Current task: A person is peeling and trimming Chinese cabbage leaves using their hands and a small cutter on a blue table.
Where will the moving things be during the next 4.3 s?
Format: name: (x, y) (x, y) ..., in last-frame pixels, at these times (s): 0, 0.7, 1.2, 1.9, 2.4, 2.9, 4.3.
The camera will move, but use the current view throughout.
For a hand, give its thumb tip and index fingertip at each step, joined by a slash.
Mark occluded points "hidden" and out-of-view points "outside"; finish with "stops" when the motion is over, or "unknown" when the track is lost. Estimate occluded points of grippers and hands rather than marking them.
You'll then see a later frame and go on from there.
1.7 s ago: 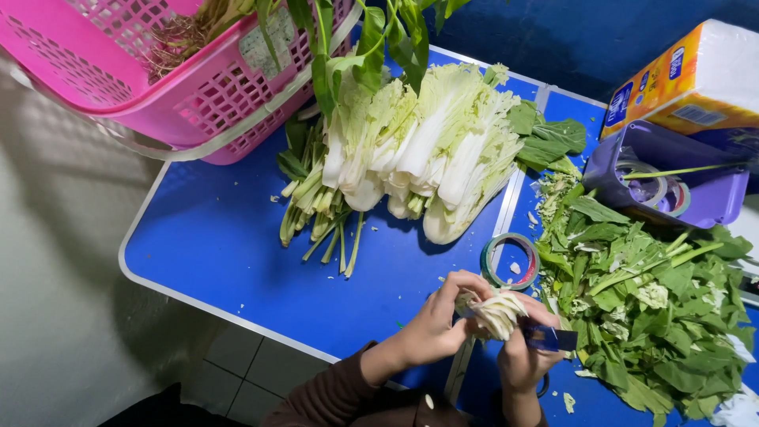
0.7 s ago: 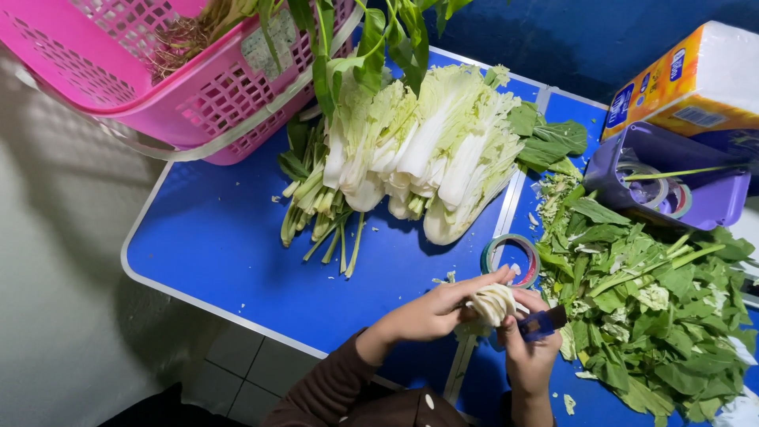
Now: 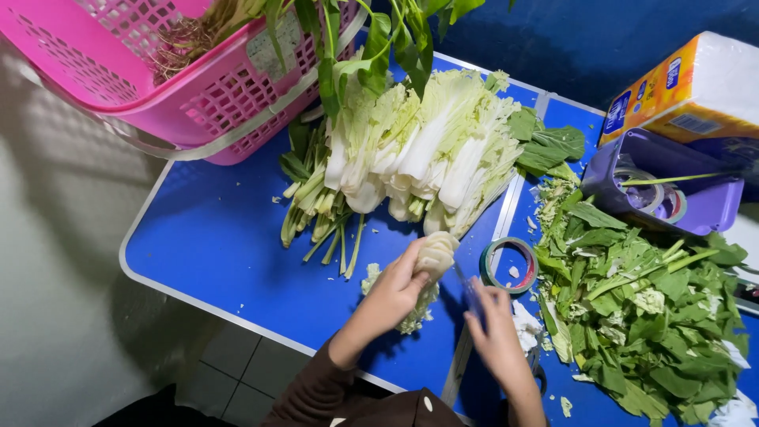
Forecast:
small bunch of Chinese cabbage leaves: (421, 275) (487, 312) (488, 316) (493, 306) (492, 298) (488, 294) (397, 269)
blue utility cutter: (470, 292) (428, 253) stops
left hand: (428, 273)/(441, 237) (486, 322)/(501, 294) (480, 316)/(504, 278) (464, 303)/(503, 263) (461, 305)/(514, 292) (468, 296)/(502, 288) (388, 258)/(381, 215)
right hand: (467, 313)/(473, 277) (500, 349)/(516, 282) (511, 342)/(511, 306) (516, 313)/(513, 289) (518, 301)/(514, 283) (507, 296)/(501, 277) (605, 241)/(598, 219)

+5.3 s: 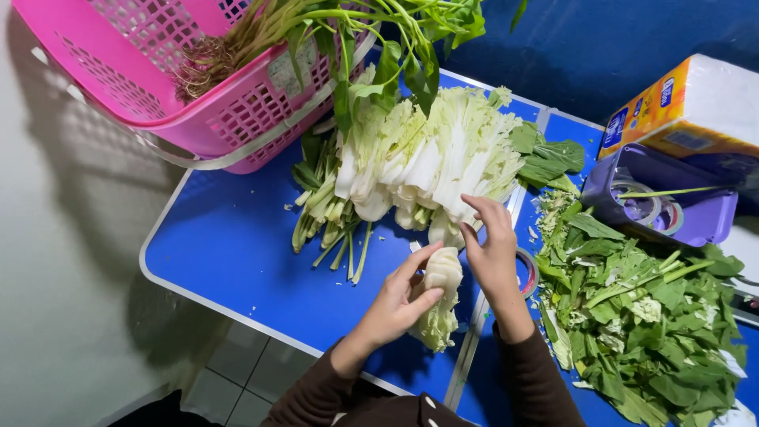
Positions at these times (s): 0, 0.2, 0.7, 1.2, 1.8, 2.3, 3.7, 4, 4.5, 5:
small bunch of Chinese cabbage leaves: (440, 294) (458, 294) (480, 296) (488, 298) (490, 307) (491, 303) (503, 303) (506, 310) (486, 298) (495, 298)
left hand: (443, 294)/(441, 244) (461, 315)/(458, 257) (491, 314)/(485, 272) (482, 319)/(494, 273) (478, 314)/(499, 285) (481, 306)/(493, 269) (494, 314)/(499, 273) (491, 320)/(510, 278) (486, 306)/(495, 266) (494, 316)/(501, 272)
right hand: (460, 223)/(462, 197) (487, 259)/(491, 242) (498, 320)/(503, 307) (496, 317)/(512, 300) (489, 323)/(515, 286) (487, 319)/(513, 293) (499, 331)/(526, 290) (487, 325)/(531, 304) (499, 323)/(509, 310) (494, 311)/(511, 301)

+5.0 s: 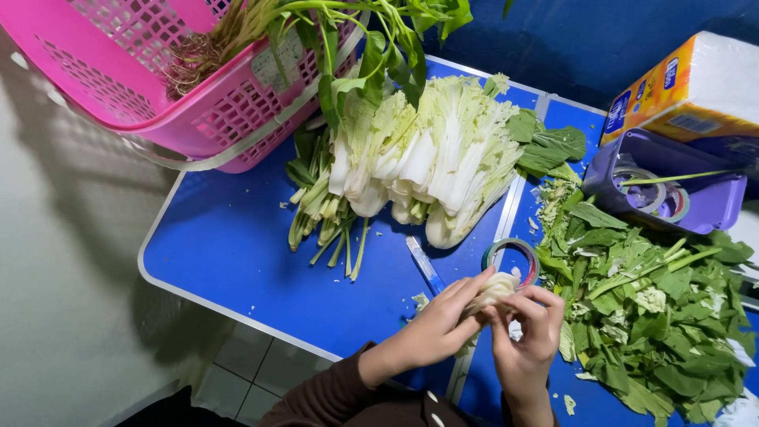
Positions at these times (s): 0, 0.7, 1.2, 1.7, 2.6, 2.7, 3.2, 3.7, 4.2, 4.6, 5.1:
small bunch of Chinese cabbage leaves: (490, 294) (466, 307) (474, 309) (480, 310) (476, 307) (471, 304) (476, 308) (498, 308) (500, 307) (497, 300) (500, 298)
left hand: (488, 313)/(496, 268) (464, 279)/(478, 260) (465, 313)/(486, 281) (486, 349)/(492, 289) (473, 309)/(488, 281) (468, 306)/(484, 276) (466, 315)/(465, 276) (478, 318)/(491, 287) (476, 320)/(486, 284) (472, 303)/(479, 273) (477, 309)/(486, 277)
right hand: (490, 307)/(506, 297) (477, 347)/(492, 340) (487, 336)/(512, 323) (489, 330)/(524, 324) (476, 337)/(499, 295) (480, 325)/(491, 293) (477, 326)/(498, 300) (489, 323)/(511, 291) (490, 321)/(512, 291) (485, 313)/(517, 284) (480, 315)/(518, 278)

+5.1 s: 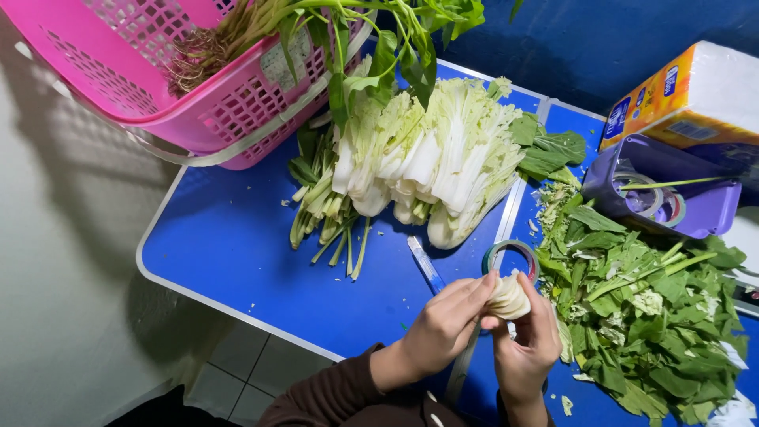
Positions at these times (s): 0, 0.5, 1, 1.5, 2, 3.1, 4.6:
small bunch of Chinese cabbage leaves: (505, 298) (492, 304) (481, 301) (449, 278) (424, 276) (441, 284) (572, 272)
left hand: (483, 308)/(493, 276) (479, 299)/(489, 299) (481, 308)/(501, 281) (474, 230)/(486, 235) (452, 242)/(466, 251) (465, 244)/(439, 247) (569, 296)/(591, 248)
right hand: (485, 314)/(523, 278) (490, 319)/(509, 297) (492, 327)/(507, 294) (501, 327)/(513, 306) (461, 354)/(471, 330) (462, 352)/(480, 327) (581, 290)/(617, 279)

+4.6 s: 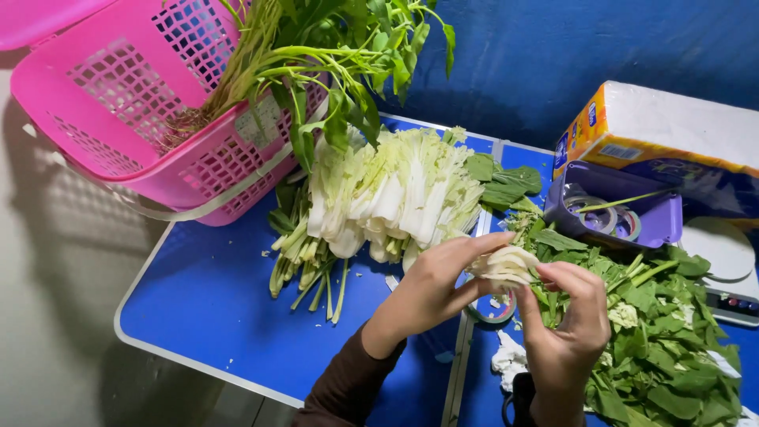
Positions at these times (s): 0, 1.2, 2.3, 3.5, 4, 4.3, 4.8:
small bunch of Chinese cabbage leaves: (503, 266) (510, 271) (509, 281) (504, 263) (484, 254) (498, 265) (504, 266)
left hand: (501, 286)/(508, 237) (505, 283)/(517, 246) (500, 284)/(517, 256) (489, 280)/(499, 218) (486, 275)/(485, 207) (489, 284)/(500, 224) (497, 289)/(506, 232)
right hand: (518, 284)/(544, 268) (511, 295)/(544, 268) (526, 311)/(529, 268) (499, 283)/(527, 269) (500, 292)/(501, 271) (501, 300)/(537, 269) (525, 285)/(544, 263)

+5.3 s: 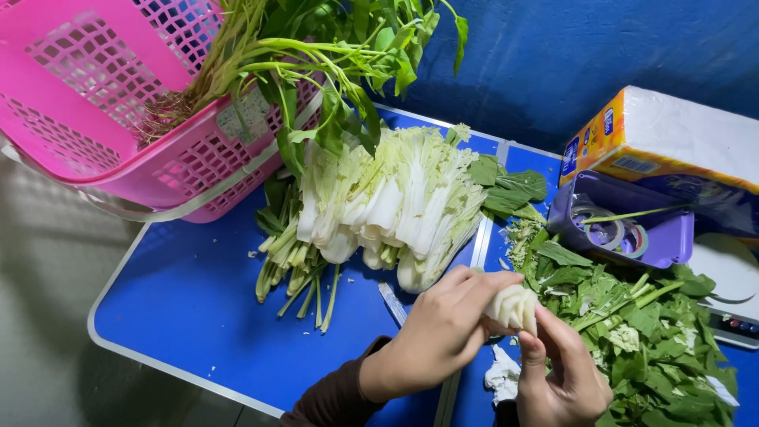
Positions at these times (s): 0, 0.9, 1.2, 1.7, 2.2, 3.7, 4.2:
small bunch of Chinese cabbage leaves: (512, 308) (523, 310) (529, 313) (517, 306) (505, 301) (509, 333) (515, 337)
left hand: (484, 314)/(518, 280) (527, 324)/(534, 296) (532, 326)/(538, 295) (518, 324)/(534, 276) (512, 323)/(513, 266) (499, 329)/(534, 283) (499, 330)/(532, 292)
right hand: (527, 330)/(540, 308) (548, 325)/(559, 304) (557, 326)/(571, 306) (541, 335)/(558, 315) (523, 327)/(534, 315) (523, 350)/(547, 318) (523, 353)/(552, 334)

